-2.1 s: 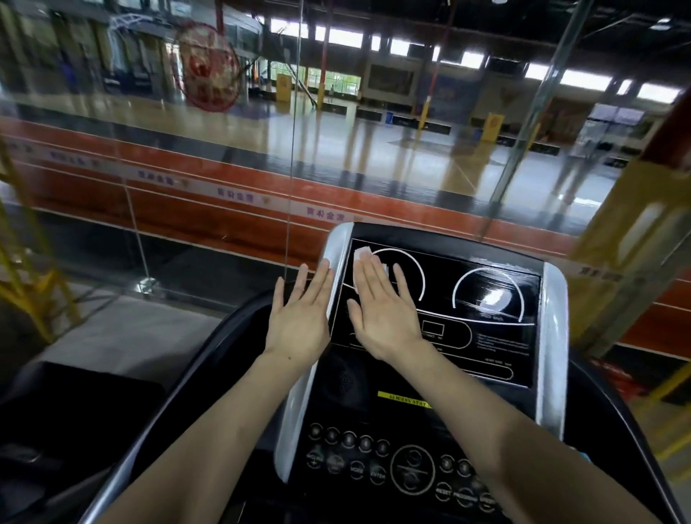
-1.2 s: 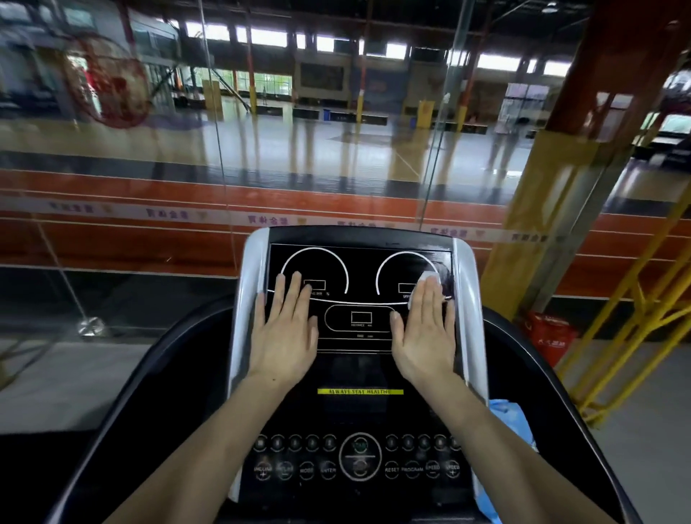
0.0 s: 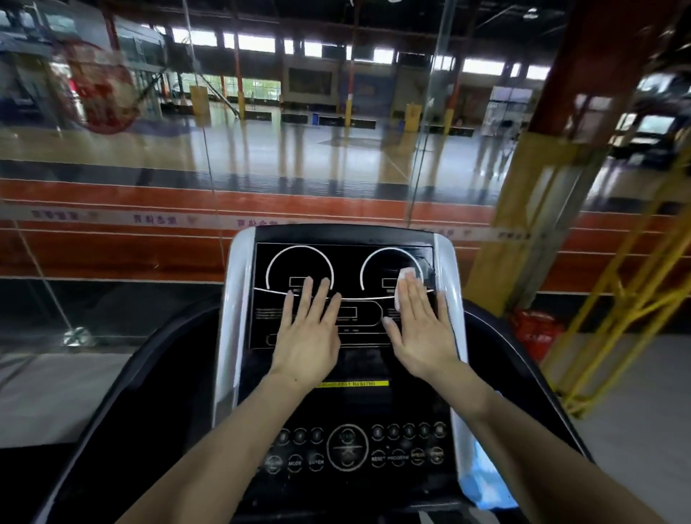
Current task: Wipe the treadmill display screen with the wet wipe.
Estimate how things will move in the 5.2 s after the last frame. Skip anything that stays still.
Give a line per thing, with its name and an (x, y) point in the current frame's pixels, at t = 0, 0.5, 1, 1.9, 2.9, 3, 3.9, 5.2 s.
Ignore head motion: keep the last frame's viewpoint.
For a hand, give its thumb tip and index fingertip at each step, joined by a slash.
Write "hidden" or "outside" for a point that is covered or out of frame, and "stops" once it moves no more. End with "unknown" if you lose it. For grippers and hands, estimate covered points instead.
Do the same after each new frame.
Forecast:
white wet wipe: (405, 282) (421, 301) (278, 287) (423, 316) (304, 319) (272, 321) (405, 340) (363, 413)
left hand: (334, 327)/(335, 291) (321, 335)/(319, 298) (230, 353)/(229, 308) (345, 347)/(345, 309) (227, 369)/(226, 330) (216, 375)/(214, 337) (292, 369)/(292, 334) (360, 428)/(360, 399)
right hand: (389, 316)/(406, 280) (389, 329)/(418, 300) (265, 333)/(276, 292) (403, 352)/(426, 314) (283, 368)/(303, 325) (254, 370)/(271, 325) (422, 364)/(405, 336) (376, 407)/(374, 388)

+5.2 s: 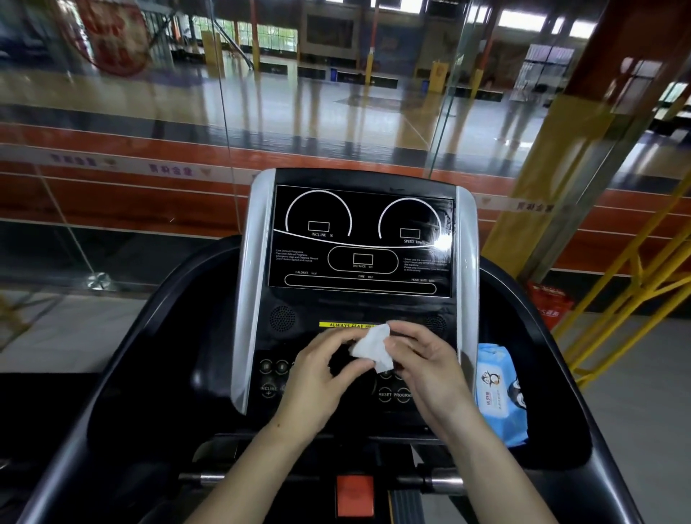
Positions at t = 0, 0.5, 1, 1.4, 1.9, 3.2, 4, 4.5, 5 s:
white wet wipe: (374, 347) (373, 355) (370, 357) (362, 363) (352, 373) (339, 358) (353, 371) (354, 368) (352, 378)
left hand: (370, 359)/(371, 333) (355, 358)/(362, 352) (354, 367)/(359, 352) (340, 350)/(349, 352) (319, 344)/(327, 350) (309, 319)/(317, 333) (302, 324)/(307, 326) (321, 336)/(316, 314) (331, 348)/(338, 345)
right hand: (386, 343)/(385, 325) (381, 347)/(376, 337) (382, 342)/(376, 349) (380, 347)/(377, 348) (372, 371)/(368, 374) (347, 362)/(347, 336) (386, 347)/(390, 345) (386, 361)/(384, 341) (377, 366)/(375, 364)

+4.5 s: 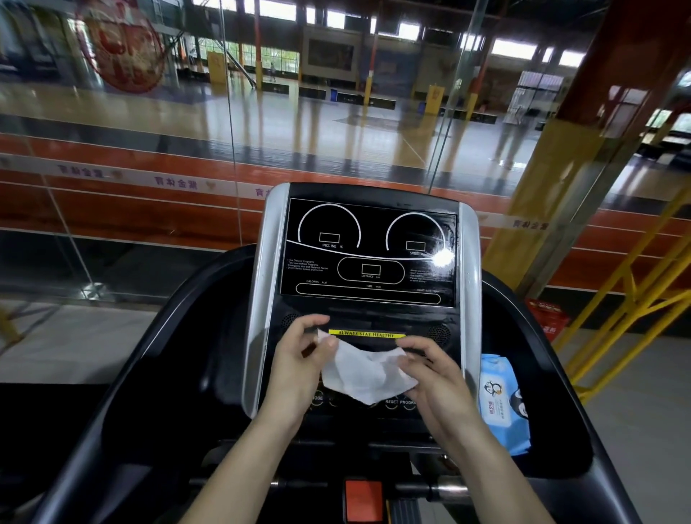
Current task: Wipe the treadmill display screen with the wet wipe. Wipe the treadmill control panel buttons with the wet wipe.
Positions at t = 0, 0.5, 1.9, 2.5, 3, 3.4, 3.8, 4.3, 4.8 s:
white wet wipe: (365, 372) (364, 381) (386, 392) (425, 407) (456, 396) (473, 400) (456, 366) (448, 379) (444, 392)
left hand: (334, 341)/(330, 320) (343, 352)/(350, 349) (385, 374)/(392, 363) (416, 401)/(420, 384) (422, 410)/(453, 397) (426, 431)/(441, 415) (390, 401)/(397, 365) (372, 396)/(376, 350) (373, 400)/(376, 351)
right hand: (395, 365)/(394, 346) (387, 370)/(386, 368) (401, 387)/(399, 394) (438, 394)/(434, 392) (460, 391)/(452, 378) (476, 395)/(474, 389) (455, 373)/(451, 366) (431, 400)/(444, 374) (428, 418)/(444, 387)

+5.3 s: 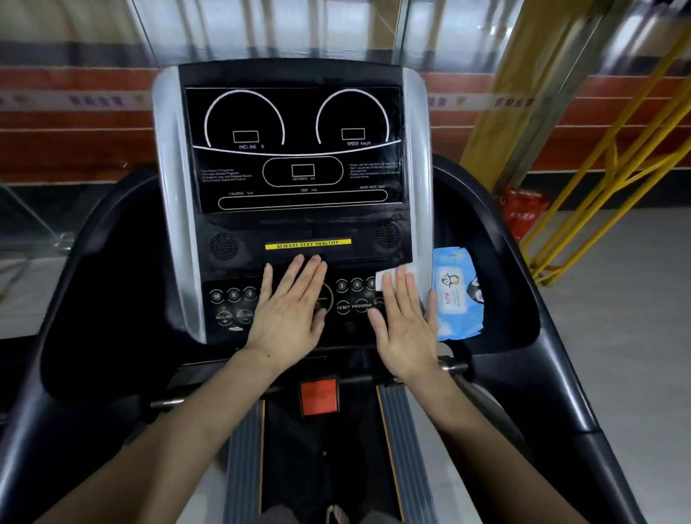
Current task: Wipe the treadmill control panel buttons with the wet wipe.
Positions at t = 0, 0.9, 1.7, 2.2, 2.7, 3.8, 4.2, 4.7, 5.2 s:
white wet wipe: (393, 279) (367, 284) (361, 295) (322, 285) (287, 290) (217, 291) (213, 320) (210, 311) (269, 316)
left hand: (322, 307)/(318, 261) (314, 303)/(315, 258) (281, 309)/(276, 264) (278, 309)/(276, 262) (235, 319)/(216, 275) (179, 342)/(172, 293) (175, 347)/(170, 294) (175, 349)/(171, 294) (190, 337)/(173, 296)
right hand: (377, 307)/(391, 275) (351, 313)/(361, 279) (357, 333)/(359, 297) (326, 319)/(318, 285) (295, 325)/(285, 289) (226, 330)/(217, 290) (233, 349)/(214, 316) (223, 344)/(209, 310) (282, 347)/(269, 317)

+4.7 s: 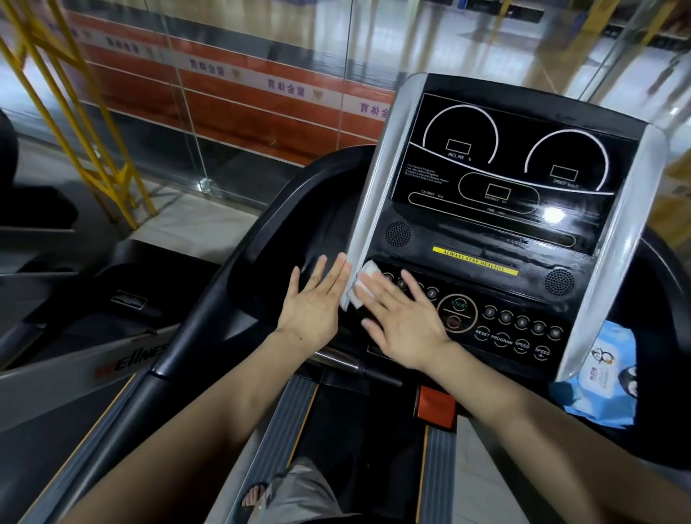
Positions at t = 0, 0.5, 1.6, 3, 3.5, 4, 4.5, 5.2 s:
white wet wipe: (365, 285) (413, 311) (363, 304) (490, 348) (427, 335) (378, 315) (420, 330) (557, 323)
left hand: (327, 304)/(345, 258) (343, 300)/(344, 260) (332, 303)/(345, 260) (383, 316)/(401, 273) (364, 323)/(377, 279) (338, 318)/(348, 273) (338, 318)/(348, 275) (446, 321)/(471, 277)
right hand: (367, 318)/(363, 284) (418, 344)/(411, 312) (367, 338)/(361, 307) (496, 381)/(484, 349) (436, 365)/(423, 338) (383, 349)/(374, 320) (432, 360)/(416, 332) (537, 354)/(551, 322)

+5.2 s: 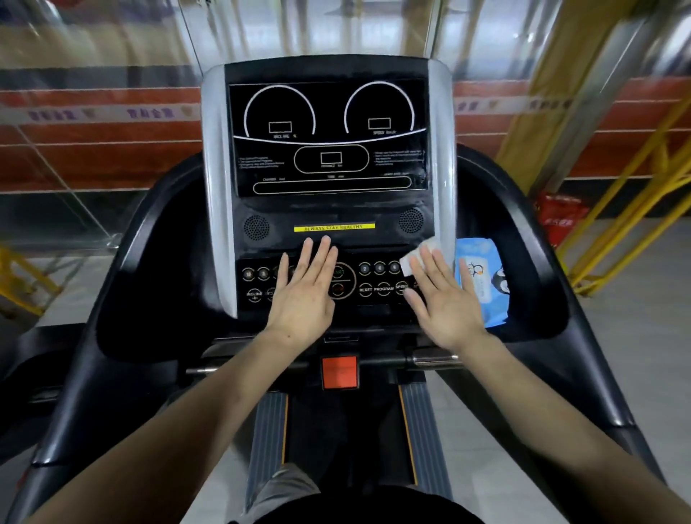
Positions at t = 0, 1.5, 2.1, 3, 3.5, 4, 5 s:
white wet wipe: (419, 257) (393, 284) (380, 298) (360, 296) (347, 277) (333, 270) (300, 270)
left hand: (323, 292)/(329, 244) (323, 286)/(333, 242) (322, 287)/(333, 242) (299, 293)/(302, 245) (286, 303)/(286, 256) (277, 315)/(272, 269) (252, 328)/(241, 279)
right hand: (410, 290)/(416, 258) (385, 313)/(390, 281) (377, 330)/(377, 297) (372, 327)/(354, 299) (362, 305)/(344, 275) (341, 301)/(328, 267) (308, 300)/(300, 266)

